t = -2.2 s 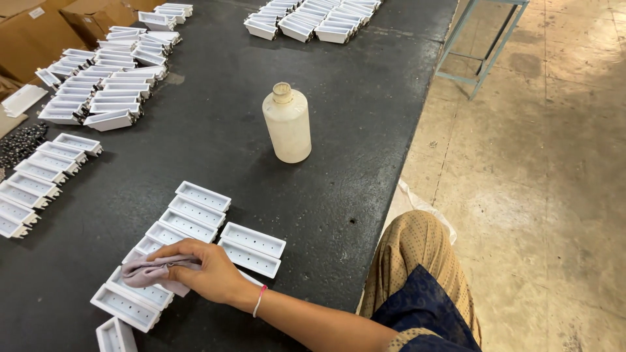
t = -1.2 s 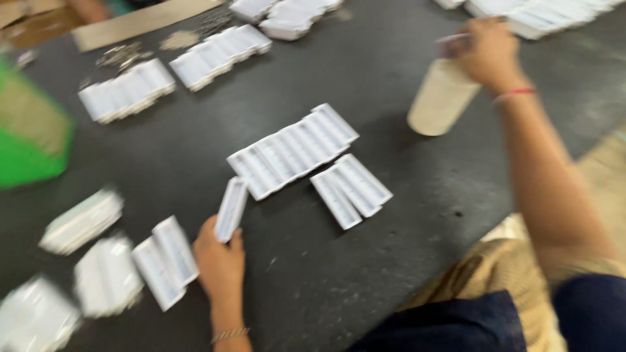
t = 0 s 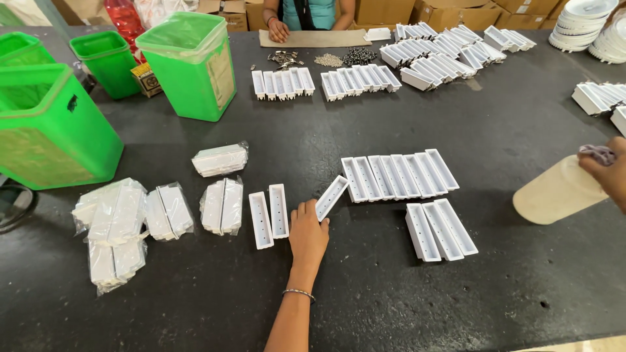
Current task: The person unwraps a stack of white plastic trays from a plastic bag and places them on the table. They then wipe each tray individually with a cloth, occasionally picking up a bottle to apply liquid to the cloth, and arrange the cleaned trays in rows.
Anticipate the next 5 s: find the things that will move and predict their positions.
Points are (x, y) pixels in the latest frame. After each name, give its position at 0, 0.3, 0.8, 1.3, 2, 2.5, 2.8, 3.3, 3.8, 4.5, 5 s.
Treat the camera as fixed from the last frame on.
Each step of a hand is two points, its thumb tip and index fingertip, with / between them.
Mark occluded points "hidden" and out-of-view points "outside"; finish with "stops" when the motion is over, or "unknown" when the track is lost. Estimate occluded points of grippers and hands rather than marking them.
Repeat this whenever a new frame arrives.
mauve wiping cloth: (598, 154) (598, 151) (598, 147) (599, 142) (371, 187) (375, 186) (352, 193) (351, 199) (325, 262) (373, 195) (367, 195)
translucent plastic bottle: (560, 190) (575, 184) (604, 175) (553, 187) (524, 178) stops
white plastic tray: (331, 198) (332, 198) (333, 197) (325, 195) (331, 215) (344, 222) (346, 235) (346, 230) (306, 209) (325, 213) (343, 221)
left hand: (327, 221)/(316, 204) (329, 221)/(317, 203) (328, 219)/(318, 205) (325, 200)/(311, 195) (314, 191)/(328, 193) (334, 194)/(344, 194) (335, 198)/(342, 197) (335, 195)/(344, 194) (288, 184)/(302, 185) (319, 193)/(328, 191) (333, 194)/(348, 183)
right hand: (571, 150)/(589, 160) (604, 183)/(613, 196) (607, 216)/(611, 228) (586, 130)/(589, 137) (386, 183)/(366, 182) (382, 194)/(377, 177) (362, 211)/(352, 199) (366, 213)/(355, 208) (343, 261)/(328, 261) (375, 197)/(374, 185) (375, 203)/(370, 185)

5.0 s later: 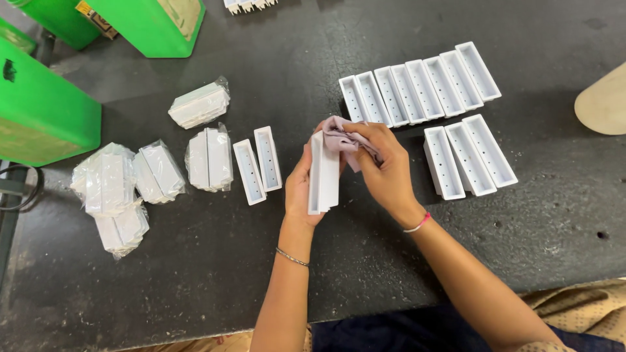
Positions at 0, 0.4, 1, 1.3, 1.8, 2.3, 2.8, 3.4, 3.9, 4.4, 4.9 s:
mauve wiping cloth: (345, 140) (313, 180) (336, 169) (359, 135) (348, 144) (350, 145) (377, 119) (308, 186) (328, 196) (338, 164) (317, 176)
white plastic tray: (323, 173) (311, 170) (300, 167) (310, 167) (336, 161) (344, 169) (343, 156) (302, 149) (297, 147) (321, 135) (288, 145)
left hand: (305, 143)/(326, 123) (285, 143)/(302, 120) (270, 142)/(283, 118) (279, 144)/(289, 122) (296, 146)/(320, 137) (312, 148)/(337, 141) (308, 148)/(328, 133) (261, 143)/(270, 117) (253, 148)/(272, 124) (304, 147)/(280, 123) (278, 150)/(275, 133)
right hand: (357, 149)/(348, 127) (334, 186)/(308, 178) (348, 171)/(332, 157) (365, 136)/(361, 119) (355, 148)/(354, 131) (355, 147)/(354, 134) (381, 126)/(385, 107) (337, 187)/(308, 185) (340, 199)/(316, 168) (339, 173)/(332, 162) (331, 182)/(314, 164)

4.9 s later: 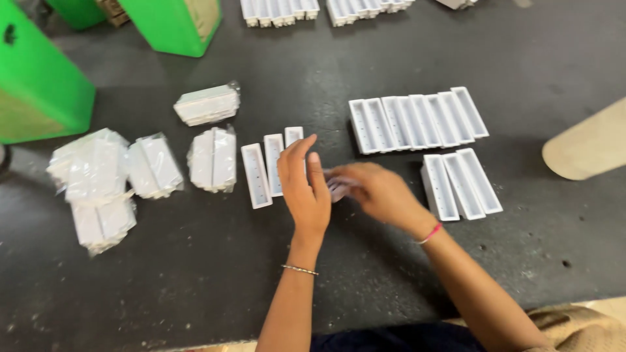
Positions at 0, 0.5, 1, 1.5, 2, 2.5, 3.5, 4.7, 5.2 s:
mauve wiping cloth: (338, 186) (474, 122) (479, 128) (461, 130) (409, 156) (368, 180) (361, 152) (352, 226) (375, 161)
white plastic tray: (362, 126) (362, 126) (366, 151) (350, 152) (357, 190) (354, 192) (354, 192) (362, 191) (354, 198)
left hand: (314, 154)/(313, 138) (380, 178)/(383, 147) (381, 174)/(368, 176) (356, 172)/(342, 159) (367, 213)/(351, 183) (360, 220)/(333, 185) (359, 219)/(324, 186) (359, 224)/(315, 188) (360, 219)/(323, 183)
right hand: (351, 192)/(337, 174) (479, 132)/(485, 117) (482, 137)/(487, 121) (465, 137)/(470, 123) (419, 166)/(417, 146) (383, 195)/(368, 181) (376, 163)/(363, 152) (373, 231)/(355, 229) (390, 175)/(377, 160)

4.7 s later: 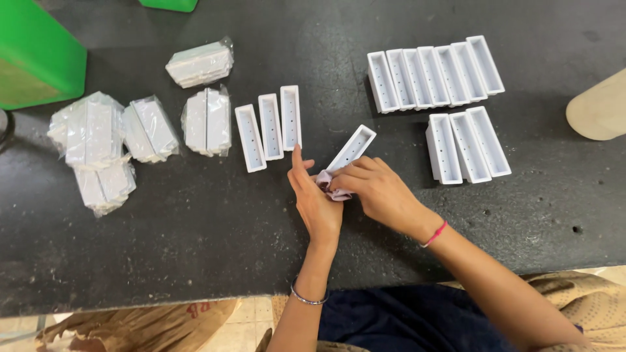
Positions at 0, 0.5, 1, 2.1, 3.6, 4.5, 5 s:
mauve wiping cloth: (334, 186) (359, 120) (361, 127) (375, 144) (482, 77) (590, 84) (590, 86)
white plastic tray: (349, 153) (344, 158) (346, 162) (350, 164) (364, 171) (370, 140) (335, 111)
left hand: (343, 185)/(296, 148) (345, 180)/(306, 144) (345, 183)/(312, 147) (375, 167)/(360, 151) (380, 174)/(363, 153) (383, 159)/(382, 130) (353, 119)/(347, 101)
right hand: (355, 191)/(336, 189) (375, 134)/(361, 118) (375, 144)/(361, 129) (389, 154)/(379, 141) (481, 91)/(487, 77) (581, 96)/(590, 84) (581, 98)/(592, 88)

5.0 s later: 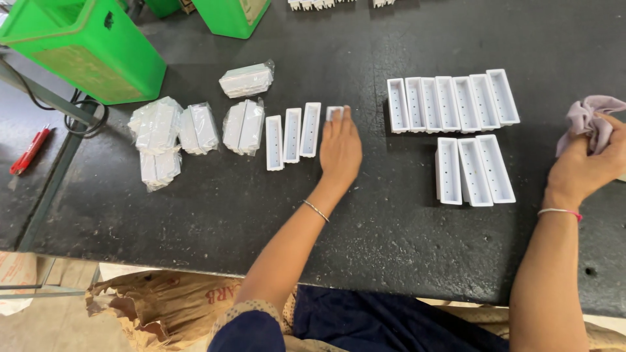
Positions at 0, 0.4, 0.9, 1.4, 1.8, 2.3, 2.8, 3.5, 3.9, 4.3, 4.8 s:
mauve wiping cloth: (589, 122) (589, 124) (583, 124) (433, 136) (339, 176) (345, 171) (345, 146) (345, 140) (337, 149) (330, 194) (331, 202)
white plastic tray: (334, 125) (313, 124) stops
white plastic tray: (398, 106) (398, 106) (385, 115) (357, 177) (363, 175) (367, 173) (366, 180) (365, 178) (364, 176) (362, 167) (360, 171)
left hand: (351, 134)/(348, 118) (332, 130)/(327, 113) (399, 143)/(386, 133) (359, 211)/(330, 176) (345, 205)/(317, 167) (343, 194)/(315, 160) (343, 198)/(314, 162) (344, 196)/(314, 160) (344, 196)/(313, 161) (341, 194)/(300, 158) (340, 200)/(304, 160)
right hand: (580, 134)/(590, 124) (583, 134)/(595, 125) (576, 134)/(588, 123) (438, 152)/(439, 134) (355, 189)/(339, 173) (356, 181)/(342, 164) (356, 155)/(340, 139) (356, 154)/(339, 143) (350, 161)/(330, 148) (347, 202)/(327, 192) (349, 206)/(328, 198)

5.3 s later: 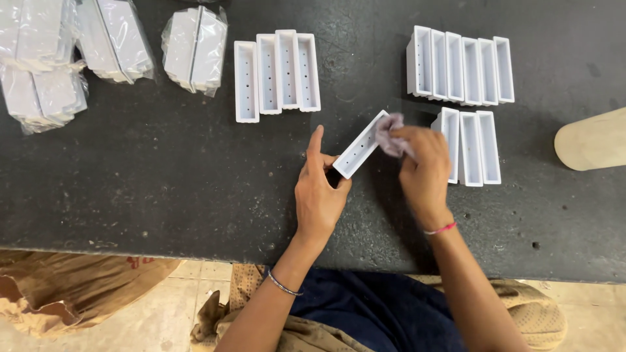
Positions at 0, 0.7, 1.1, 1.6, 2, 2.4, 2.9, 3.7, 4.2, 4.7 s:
mauve wiping cloth: (392, 136) (345, 189) (553, 108) (578, 134) (584, 122) (592, 126) (576, 125) (586, 125) (584, 122) (567, 119)
white plastic tray: (362, 145) (368, 150) (350, 158) (361, 158) (361, 160) (369, 171) (383, 118) (343, 82) stops
white plastic tray: (246, 82) (246, 82) (246, 82) (246, 82) (246, 82) (246, 82) (246, 82) (253, 84) (255, 73) (254, 63)
left hand: (347, 176)/(317, 127) (352, 188)/(320, 138) (314, 176)/(309, 138) (305, 169)/(308, 148) (338, 176)/(331, 143) (342, 179)/(341, 160) (370, 147)/(387, 112) (343, 126)/(314, 82) (345, 121)/(325, 79) (339, 119)/(328, 76)
right hand: (413, 150)/(397, 137) (361, 200)/(348, 185) (547, 113)/(552, 113) (577, 125)/(580, 114) (580, 125)/(586, 117) (581, 136)/(596, 129) (581, 130)/(569, 123) (579, 125)/(591, 119) (578, 122)/(591, 116) (560, 125)/(571, 121)

